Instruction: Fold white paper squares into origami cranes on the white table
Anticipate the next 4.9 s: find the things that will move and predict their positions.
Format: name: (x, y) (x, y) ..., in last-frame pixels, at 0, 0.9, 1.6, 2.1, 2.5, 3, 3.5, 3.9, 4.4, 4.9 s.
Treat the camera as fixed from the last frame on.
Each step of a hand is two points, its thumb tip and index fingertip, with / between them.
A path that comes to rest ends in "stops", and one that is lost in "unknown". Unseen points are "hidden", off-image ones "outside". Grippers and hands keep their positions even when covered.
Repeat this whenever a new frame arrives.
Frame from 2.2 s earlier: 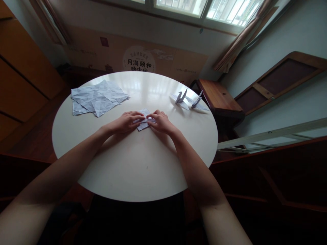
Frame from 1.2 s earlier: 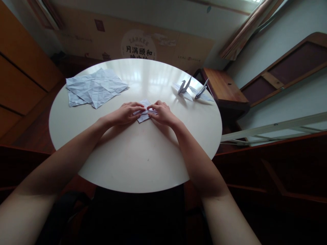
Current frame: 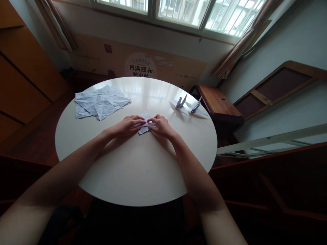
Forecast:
left hand: (142, 127)/(147, 124) (142, 127)/(147, 123) (140, 125)/(147, 122) (137, 123)/(146, 123) (142, 131)/(148, 125) (142, 128)/(147, 122) stops

